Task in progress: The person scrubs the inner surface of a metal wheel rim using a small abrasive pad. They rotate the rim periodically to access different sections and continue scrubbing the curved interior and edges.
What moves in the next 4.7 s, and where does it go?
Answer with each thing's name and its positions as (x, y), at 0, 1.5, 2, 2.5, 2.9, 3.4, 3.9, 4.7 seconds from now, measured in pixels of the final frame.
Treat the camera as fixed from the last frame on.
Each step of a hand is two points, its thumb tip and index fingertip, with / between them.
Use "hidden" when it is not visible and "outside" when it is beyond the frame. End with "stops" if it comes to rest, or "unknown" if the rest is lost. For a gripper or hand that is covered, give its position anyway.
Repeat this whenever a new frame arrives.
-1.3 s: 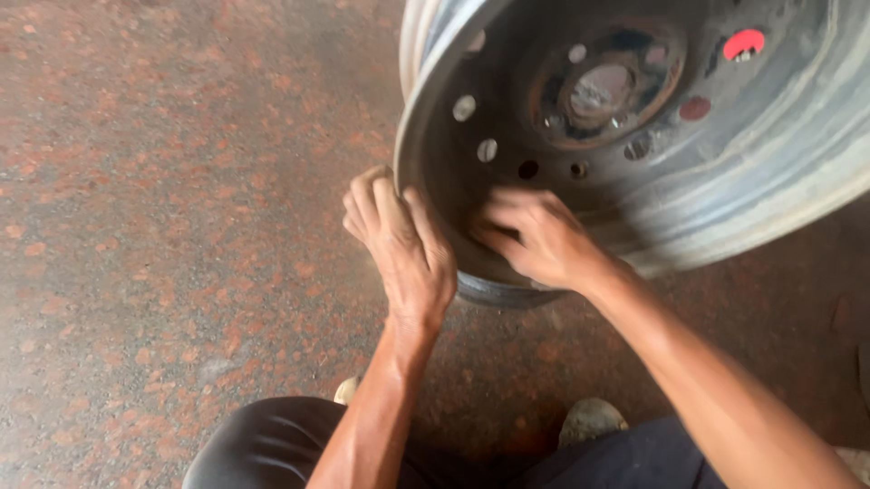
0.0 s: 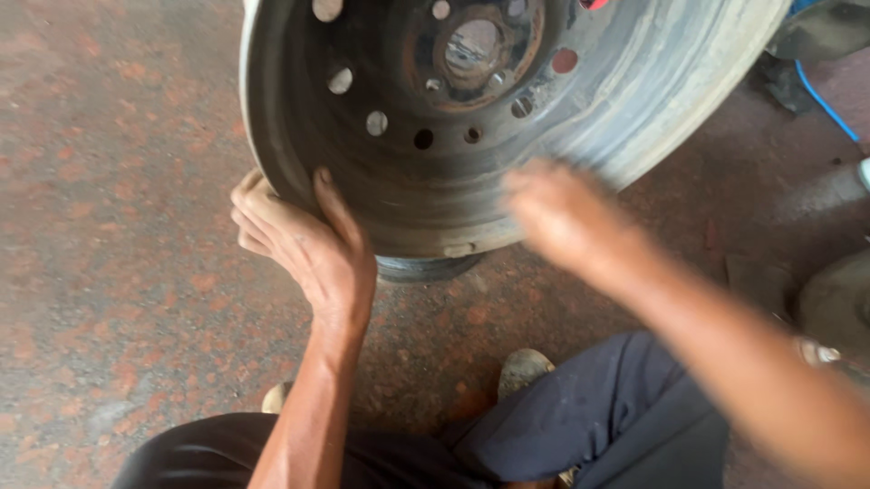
gray steel wheel rim: (492, 84) (479, 79) (478, 75) (485, 70) (486, 75) (487, 77) (487, 61) (481, 75)
small dark abrasive pad: hidden (422, 218) (442, 209) (463, 200) (478, 192) (424, 190) (370, 161) (352, 155)
left hand: (322, 169)/(288, 168) (318, 179)/(298, 176) (317, 179)/(291, 175) (316, 178)/(293, 177) (318, 182)/(292, 180) (316, 184)/(296, 184) stops
right hand: (518, 198)/(506, 195) (467, 229)/(430, 224) (452, 221)/(425, 222) (461, 237)/(439, 224) (507, 222)/(468, 200) (445, 214)/(408, 181) (394, 195)/(363, 156) (379, 175)/(351, 149)

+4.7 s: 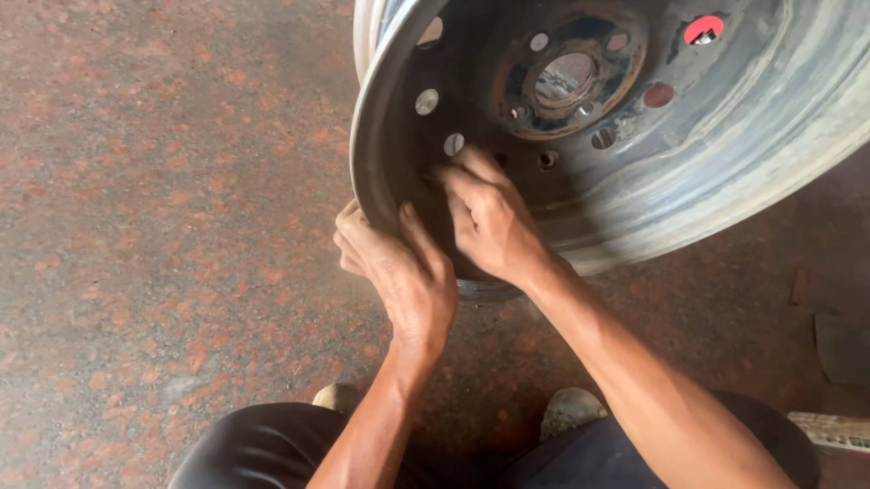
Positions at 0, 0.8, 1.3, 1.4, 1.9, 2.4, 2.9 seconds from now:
gray steel wheel rim: (587, 109) (581, 104) (579, 102) (579, 105) (568, 107) (594, 108) (587, 112)
small dark abrasive pad: (438, 175) (462, 188) (461, 183) (441, 172) (440, 175) (489, 199) hidden
left hand: (405, 203)/(389, 200) (405, 205)/(385, 195) (400, 202)/(385, 200) (403, 204)/(388, 202) (397, 201)/(383, 199) (412, 206)/(369, 195) (411, 208)/(340, 207)
right hand: (462, 197)/(438, 169) (471, 198)/(460, 181) (459, 185)/(448, 170) (452, 178)/(441, 163) (453, 184)/(441, 170) (489, 206)/(479, 191) (537, 222)/(528, 214)

